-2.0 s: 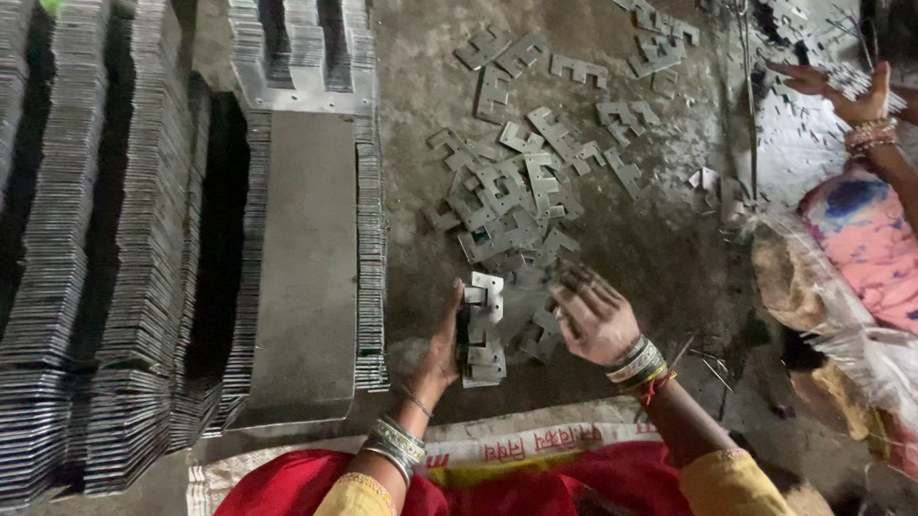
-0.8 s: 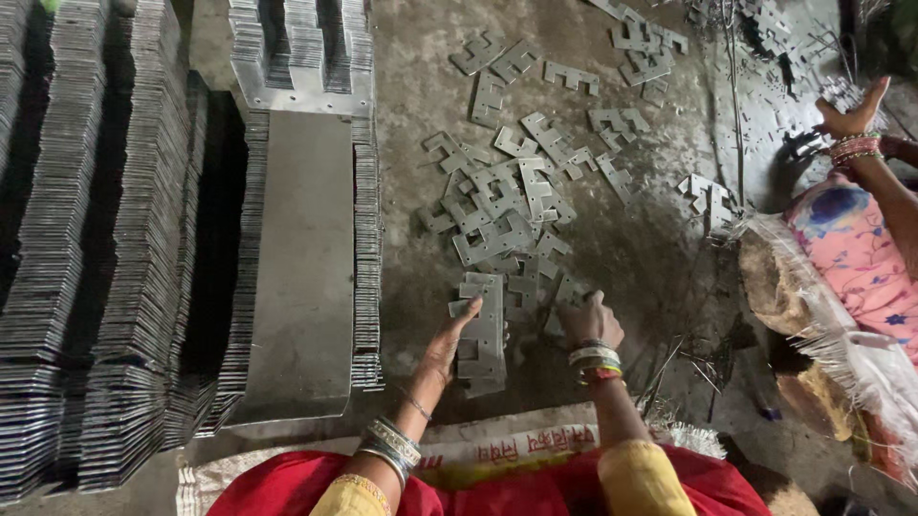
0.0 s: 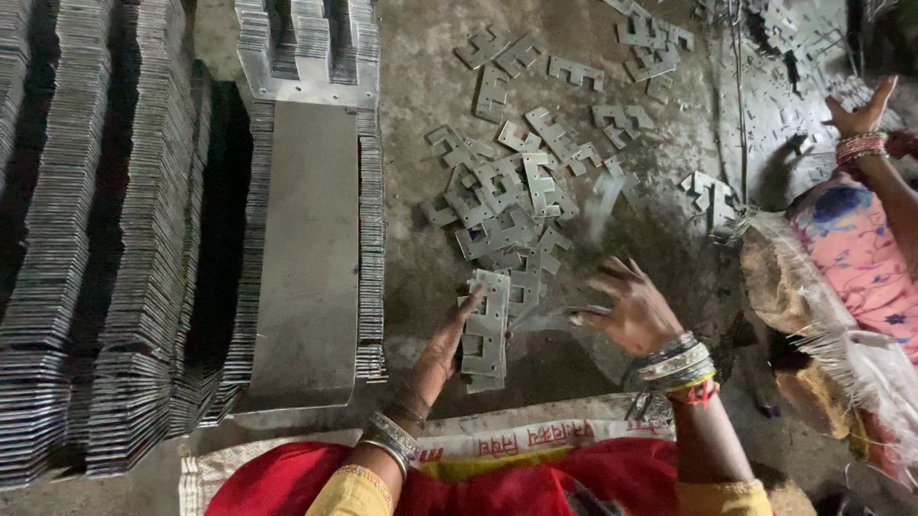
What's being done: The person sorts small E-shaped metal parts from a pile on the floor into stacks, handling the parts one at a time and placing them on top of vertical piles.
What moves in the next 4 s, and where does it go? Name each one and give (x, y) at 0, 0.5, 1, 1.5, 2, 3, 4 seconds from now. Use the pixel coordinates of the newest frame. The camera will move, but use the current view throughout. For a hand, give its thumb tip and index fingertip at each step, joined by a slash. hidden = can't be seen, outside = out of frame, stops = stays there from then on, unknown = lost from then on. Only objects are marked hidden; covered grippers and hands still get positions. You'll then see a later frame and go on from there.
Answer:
left hand: (464, 306)/(475, 295) (482, 313)/(491, 309) (474, 302)/(484, 296) (464, 296)/(486, 300) (459, 298)/(477, 295) (471, 296)/(481, 294) (469, 302)/(480, 301)
right hand: (579, 305)/(579, 273) (532, 305)/(543, 297) (565, 328)/(564, 319) (561, 332)/(566, 324) (593, 355)/(574, 325) (564, 322)/(567, 310) (583, 331)/(583, 316)

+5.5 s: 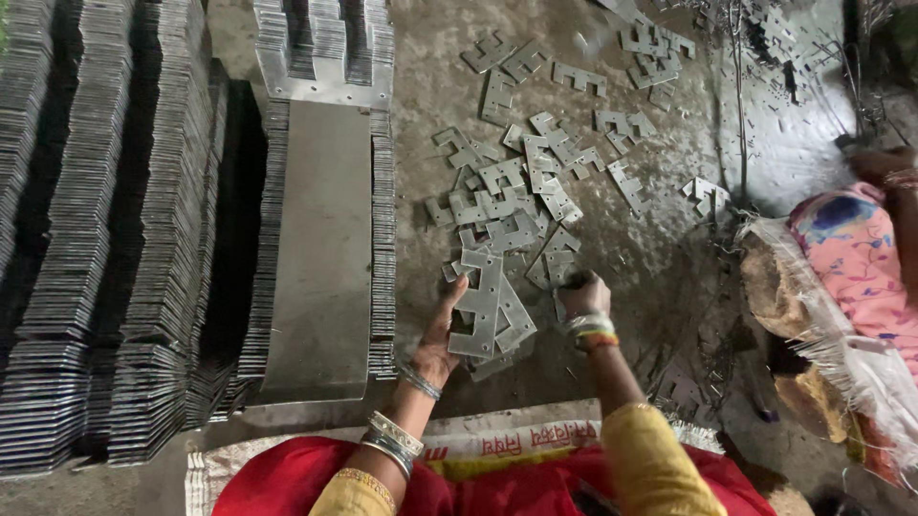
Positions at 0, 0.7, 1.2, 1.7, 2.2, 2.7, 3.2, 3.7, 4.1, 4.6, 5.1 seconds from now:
thick bundle of E-shaped metal plates: (485, 307) (482, 305) (480, 307) (482, 307) (510, 335) (523, 316) (429, 220) (364, 253) (357, 243) (356, 233) (356, 230)
E-shaped metal plate: hidden hidden (604, 330) (592, 220) hidden hidden hidden hidden hidden hidden hidden
left hand: (461, 281)/(476, 279) (455, 276)/(475, 274) (457, 278)/(472, 274) (460, 279)/(480, 280) (486, 316)/(511, 307) (565, 366)/(551, 318) (362, 333)/(375, 271) (368, 345)/(300, 277) (169, 182)/(241, 182) (143, 220)/(253, 176) (237, 221)/(271, 246)
right hand: (561, 286)/(572, 280) (527, 312)/(536, 311) (607, 332)/(614, 329) (563, 349)/(575, 345) (549, 332)/(532, 275) (570, 380)/(591, 315) (378, 332)/(539, 257) (355, 334)/(405, 225) (372, 325)/(407, 225) (353, 331)/(395, 226) (349, 330)/(402, 220)

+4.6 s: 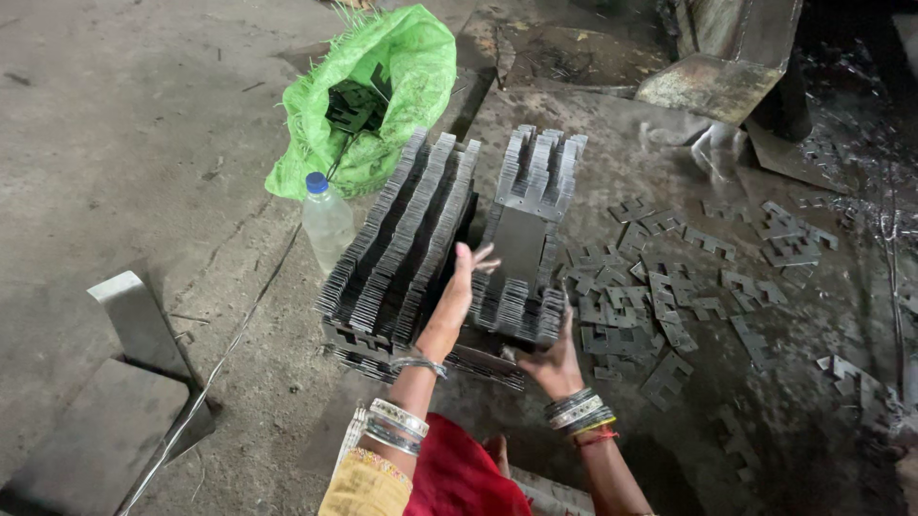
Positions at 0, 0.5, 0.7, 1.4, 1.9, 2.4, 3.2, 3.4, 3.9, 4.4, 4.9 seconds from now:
thick bundle of E-shaped metal plates: (516, 310) (517, 307) (527, 306) (521, 223) (511, 222) stops
long thin metal tongs: hidden hidden hidden hidden hidden hidden outside outside outside outside (784, 499)
E-shaped metal plate: hidden hidden hidden hidden hidden hidden hidden outside (761, 371) (756, 389) (756, 389)
left hand: (459, 248)/(490, 247) (485, 261)/(488, 283) (495, 266)/(491, 286) (518, 288)/(503, 236) (519, 288)/(505, 244) (638, 396)/(637, 372) (619, 423)/(616, 406) (616, 426)/(612, 408) (614, 431)/(608, 412) stops
right hand: (513, 351)/(551, 296) (513, 346)/(559, 289) (522, 337)/(579, 270) (523, 240)/(538, 196) (582, 295)/(618, 257) (692, 491)/(713, 485) outside outside outside outside (797, 495)/(792, 495)

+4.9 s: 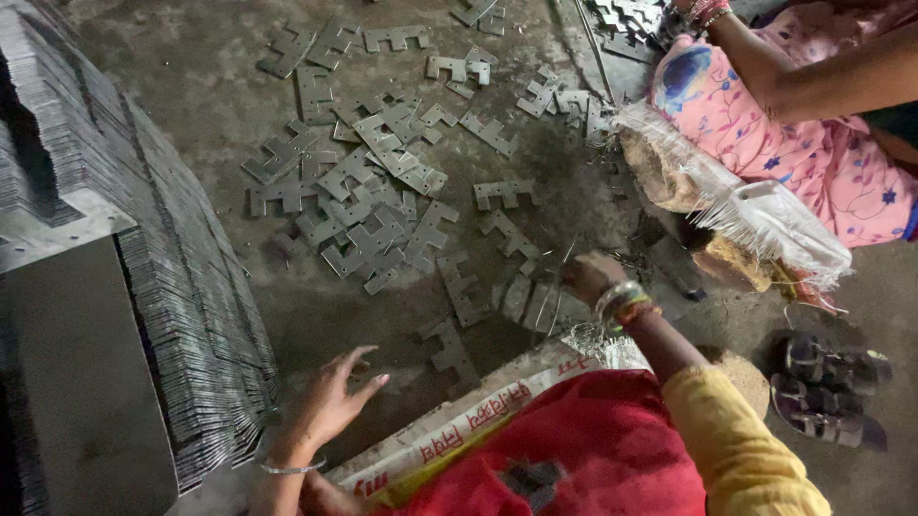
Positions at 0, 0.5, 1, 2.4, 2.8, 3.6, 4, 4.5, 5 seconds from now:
long thin metal tongs: (559, 287) (551, 286) (587, 236) (599, 281) (580, 234) (550, 200) (547, 163) (540, 224) (542, 267)
right hand: (566, 278)/(564, 278) (568, 286)/(579, 290) (566, 269)/(571, 265) (553, 323)/(579, 306) (559, 271)/(579, 255) (541, 258)/(550, 243) (532, 213)/(549, 196) (555, 316)/(568, 284) (565, 371)/(577, 333)

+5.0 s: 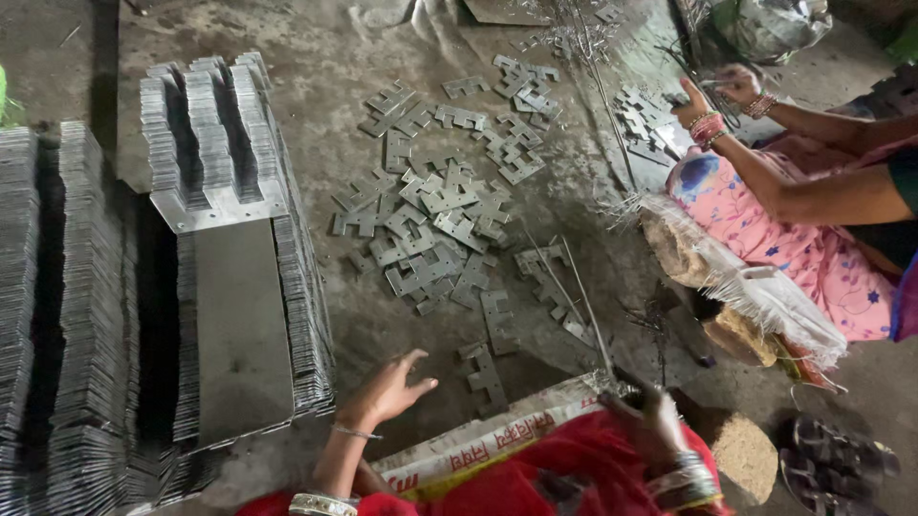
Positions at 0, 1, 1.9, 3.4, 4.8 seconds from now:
long thin metal tongs: (581, 308) (639, 301) (539, 320) (539, 320) (533, 329)
left hand: (435, 384)/(424, 355) (439, 388)/(428, 358) (446, 387)/(437, 360) (448, 385)/(438, 360) (369, 316)/(391, 303)
right hand: (601, 398)/(611, 368) (660, 370)/(672, 346) (614, 332)/(609, 330) (655, 302)/(661, 302) (510, 348)/(525, 344)

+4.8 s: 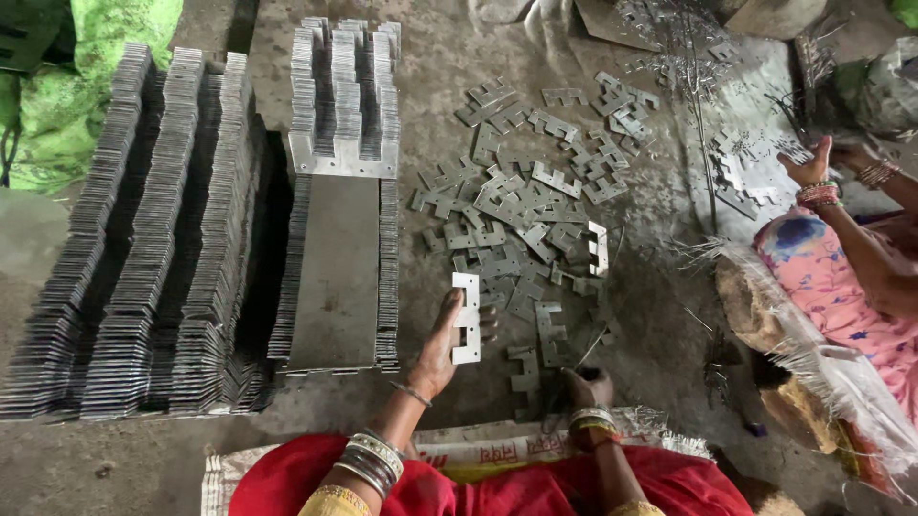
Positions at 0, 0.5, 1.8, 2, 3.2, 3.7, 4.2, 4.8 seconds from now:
long thin metal tongs: (588, 351) (531, 279) (677, 258) (657, 281) (576, 304) (720, 363) (625, 385) (675, 289)
left hand: (455, 298)/(474, 290) (456, 299)/(463, 285) (449, 295)/(458, 292) (452, 297)/(462, 291) (478, 301)/(484, 295) stops
right hand: (564, 363)/(579, 363) (524, 317)/(533, 297) (659, 305)/(664, 302) (633, 307)/(632, 310) (551, 395)/(573, 367) (724, 425)/(720, 418) (668, 501)/(664, 464) (662, 337)/(678, 322)

